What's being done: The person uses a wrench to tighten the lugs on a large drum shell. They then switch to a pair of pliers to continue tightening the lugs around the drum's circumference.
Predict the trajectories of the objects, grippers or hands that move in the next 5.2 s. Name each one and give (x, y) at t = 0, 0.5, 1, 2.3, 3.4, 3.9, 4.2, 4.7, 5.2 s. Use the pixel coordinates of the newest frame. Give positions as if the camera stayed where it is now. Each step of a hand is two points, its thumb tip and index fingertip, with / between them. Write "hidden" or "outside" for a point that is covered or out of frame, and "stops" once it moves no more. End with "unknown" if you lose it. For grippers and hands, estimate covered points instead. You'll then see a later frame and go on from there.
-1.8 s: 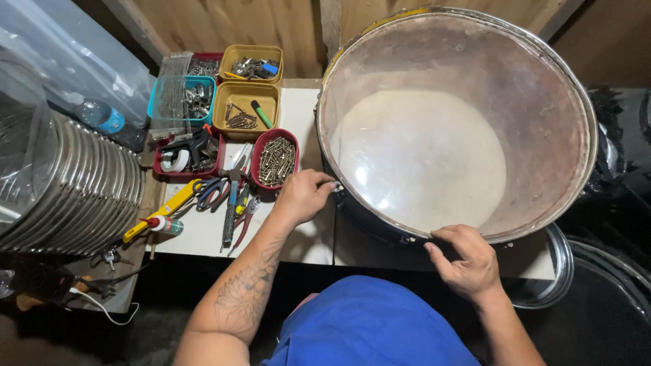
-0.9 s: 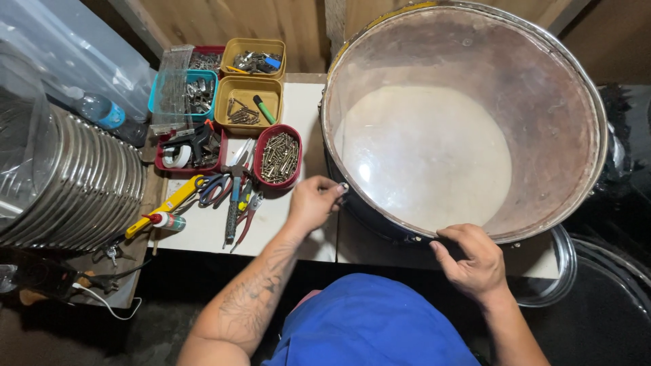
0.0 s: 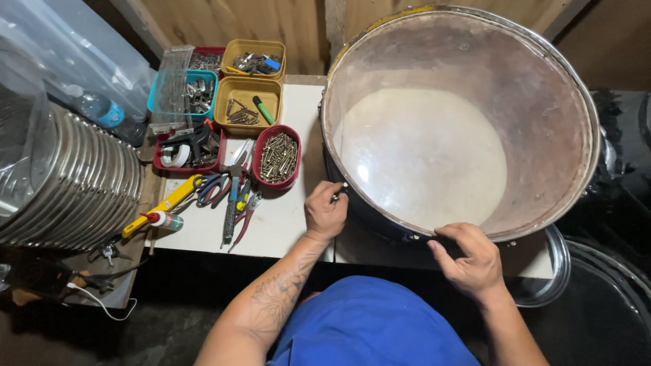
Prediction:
small silver wrench: (337, 195) (337, 196) (335, 194) (335, 179) (332, 180) (337, 182) (362, 230) (333, 183) (335, 178)
left hand: (342, 192)/(343, 186) (341, 192)/(343, 188) (344, 204)/(335, 192) (344, 183)/(343, 179) (338, 178)/(338, 179) (342, 185)/(341, 186) (369, 207)/(363, 211) (336, 180)/(338, 180) (340, 178)/(340, 179)
right hand: (431, 241)/(436, 232) (430, 241)/(435, 232) (430, 241)/(434, 231) (341, 234)/(350, 208) (340, 228)/(345, 209) (339, 231)/(343, 218) (336, 237)/(339, 225) (343, 227)/(345, 218) (343, 236)/(346, 228)

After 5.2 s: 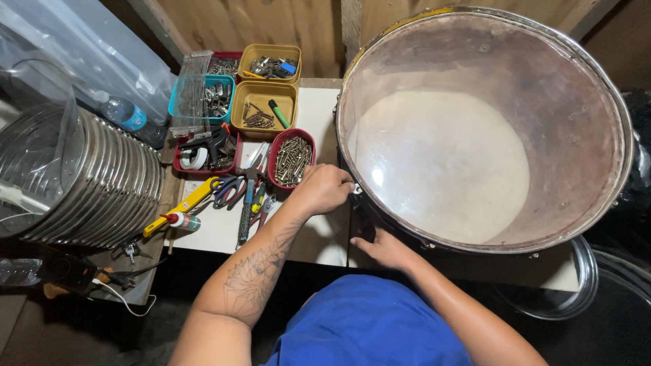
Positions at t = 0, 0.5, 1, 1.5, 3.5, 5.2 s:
small silver wrench: (348, 185) (368, 245) (345, 190) (348, 191) (350, 203) (349, 201)
left hand: (354, 186)/(353, 186) (377, 222)/(374, 218) (349, 188)/(352, 185) (358, 192)/(357, 195) (353, 201)/(353, 198) (352, 200)/(352, 198)

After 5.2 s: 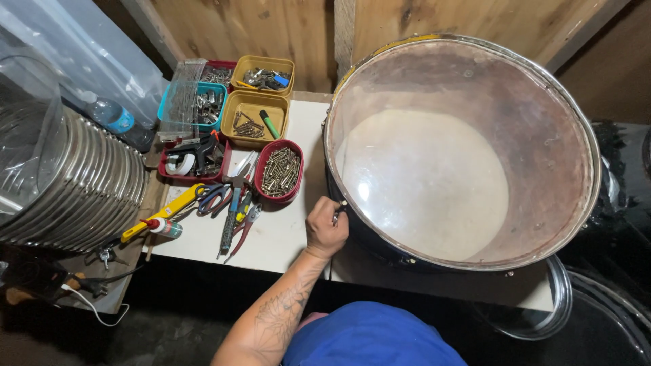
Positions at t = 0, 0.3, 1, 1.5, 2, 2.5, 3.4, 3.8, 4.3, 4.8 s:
small silver wrench: (337, 213) (335, 215) (315, 223) (317, 213) (327, 205) (329, 202) (331, 231) (352, 233) (327, 200) (330, 197)
left hand: (340, 212)/(340, 210) (341, 211)/(342, 208) (320, 230)/(315, 218) (321, 218)/(318, 216) (327, 209)/(334, 200) (335, 205)/(336, 198) (345, 209)/(344, 211) (358, 237)/(359, 234) (330, 205)/(334, 196) (335, 201)/(338, 194)

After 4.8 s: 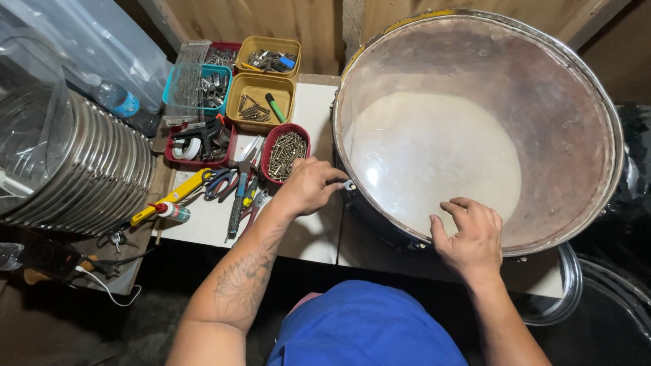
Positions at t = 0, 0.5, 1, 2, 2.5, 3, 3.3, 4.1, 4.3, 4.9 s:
small silver wrench: (338, 183) (364, 220) (337, 187) (340, 189) (344, 204) (340, 186) (341, 183) (359, 218) (336, 203) (338, 199)
left hand: (343, 187)/(346, 181) (365, 199)/(360, 205) (336, 186)/(340, 185) (347, 193)/(345, 196) (350, 204)/(350, 200) (346, 186)/(345, 186) (349, 185)/(348, 185) (367, 226)/(366, 220) (344, 211)/(339, 203) (336, 204)/(340, 196)

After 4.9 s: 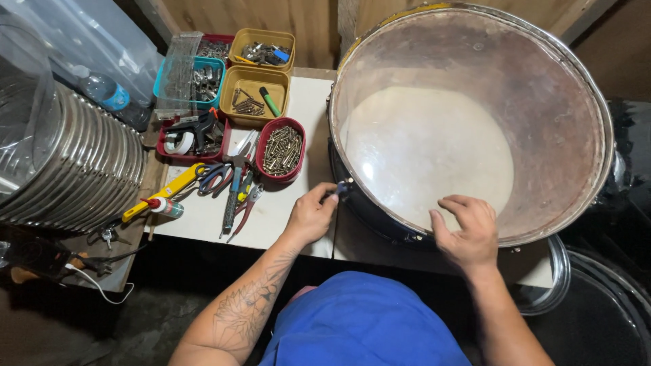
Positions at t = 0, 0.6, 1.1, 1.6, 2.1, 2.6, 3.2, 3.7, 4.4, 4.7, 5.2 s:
small silver wrench: (335, 192) (337, 182) (334, 189) (334, 194) (334, 195) (334, 191) (325, 191) (319, 164) (336, 186) stops
left hand: (333, 197)/(337, 189) (353, 186)/(345, 190) (343, 195)/(341, 191) (347, 199)/(342, 193) (346, 199)/(343, 194) (345, 200)/(340, 193) (336, 195)/(338, 188) (340, 169)/(327, 159) (345, 188)/(342, 176) (341, 184)/(341, 175) (341, 183)/(343, 180)
right hand: (433, 211)/(439, 204) (477, 246)/(495, 240) (417, 242)/(437, 240) (418, 247)/(436, 237) (419, 247)/(436, 237) (419, 247)/(436, 236) (428, 249)/(441, 238) (462, 257)/(478, 253) (429, 204)/(439, 202) stops

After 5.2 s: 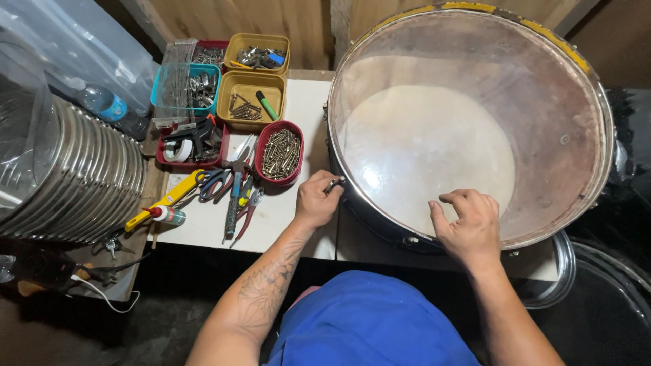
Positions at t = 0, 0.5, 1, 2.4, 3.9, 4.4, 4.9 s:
small silver wrench: (332, 185) (328, 185) (327, 184) (331, 142) (329, 189) (329, 186) (327, 203)
left hand: (340, 186)/(342, 182) (341, 188)/(338, 182) (339, 188)/(339, 181) (347, 147)/(336, 128) (326, 196)/(330, 186) (331, 195)/(331, 189) (333, 206)/(335, 199)
right hand: (432, 202)/(441, 200) (432, 203)/(440, 201) (432, 204)/(439, 202) (467, 258)/(484, 251) (405, 251)/(416, 240) stops

